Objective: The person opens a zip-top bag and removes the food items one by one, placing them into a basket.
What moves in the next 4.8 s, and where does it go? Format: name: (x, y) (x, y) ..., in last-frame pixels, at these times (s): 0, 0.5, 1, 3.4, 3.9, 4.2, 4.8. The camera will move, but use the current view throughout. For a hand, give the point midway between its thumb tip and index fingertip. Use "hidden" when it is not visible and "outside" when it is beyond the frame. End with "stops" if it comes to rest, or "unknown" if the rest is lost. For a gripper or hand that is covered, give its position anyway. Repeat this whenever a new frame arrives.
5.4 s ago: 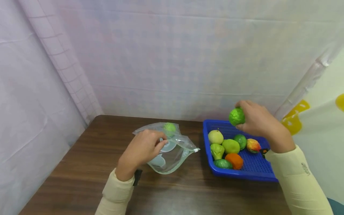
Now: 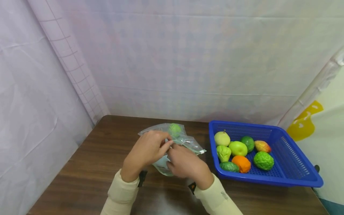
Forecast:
scaly green artichoke-like fruit: (175, 130) (175, 130) (175, 130) hidden hidden hidden (175, 162)
left hand: (171, 142) (174, 144) (178, 151) (190, 161) (186, 156) (185, 151) (181, 149)
right hand: (165, 156) (161, 151) (167, 143) unknown

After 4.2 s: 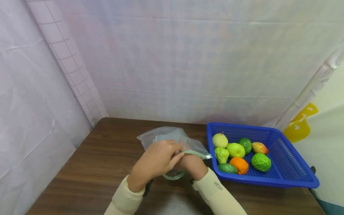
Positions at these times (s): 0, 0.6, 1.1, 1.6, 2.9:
scaly green artichoke-like fruit: hidden (174, 164) (179, 166) (184, 168) hidden
left hand: (183, 153) (179, 151) (179, 150) (177, 149) unknown
right hand: (169, 158) (170, 166) (171, 165) (175, 172) unknown

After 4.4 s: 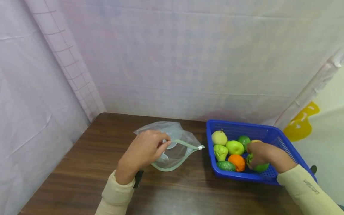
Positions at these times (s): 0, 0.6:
scaly green artichoke-like fruit: (254, 159) (260, 169)

